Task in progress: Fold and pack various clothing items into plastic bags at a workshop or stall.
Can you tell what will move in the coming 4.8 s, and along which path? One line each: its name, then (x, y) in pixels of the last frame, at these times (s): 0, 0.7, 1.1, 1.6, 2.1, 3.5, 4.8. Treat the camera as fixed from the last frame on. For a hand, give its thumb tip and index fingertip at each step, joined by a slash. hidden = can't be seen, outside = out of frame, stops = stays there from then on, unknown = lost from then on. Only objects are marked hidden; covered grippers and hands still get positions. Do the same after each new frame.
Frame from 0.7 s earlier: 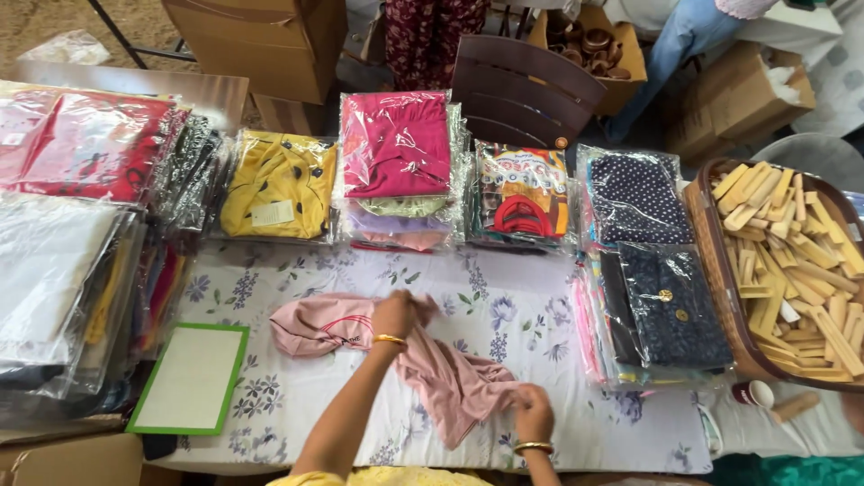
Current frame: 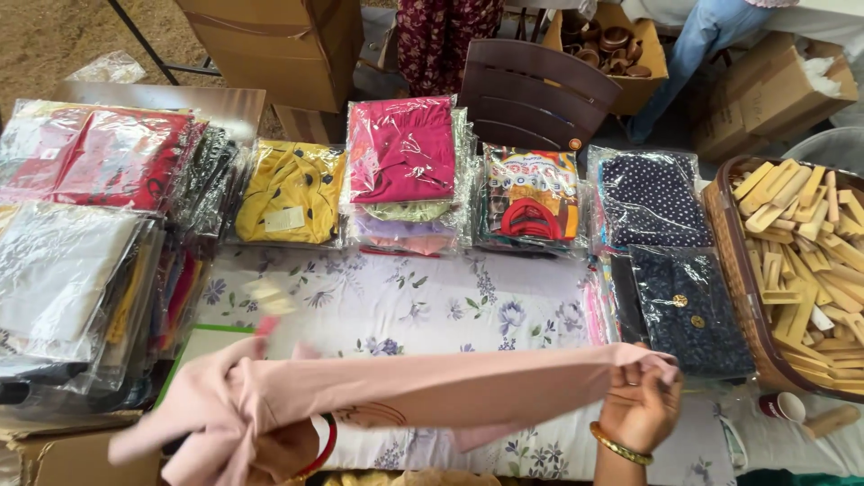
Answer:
pink printed T-shirt: (391, 392) (408, 354) (422, 351) (427, 338) stops
yellow polka-dot garment in plastic bag: (290, 193) (290, 193) (290, 193) (268, 189) (250, 225) (417, 142) (424, 171)
left hand: (148, 382)/(149, 378) (356, 294)/(337, 278) (294, 287)/(288, 283) (248, 236)/(233, 251) (245, 290)/(248, 290) (369, 189)/(351, 178) (330, 266)/(326, 254)
right hand: (652, 369)/(656, 366) (498, 327)/(520, 301) (416, 385)/(410, 367) (319, 278)/(323, 260) (318, 270)/(338, 266) (461, 189)/(474, 176) (512, 307)/(528, 293)

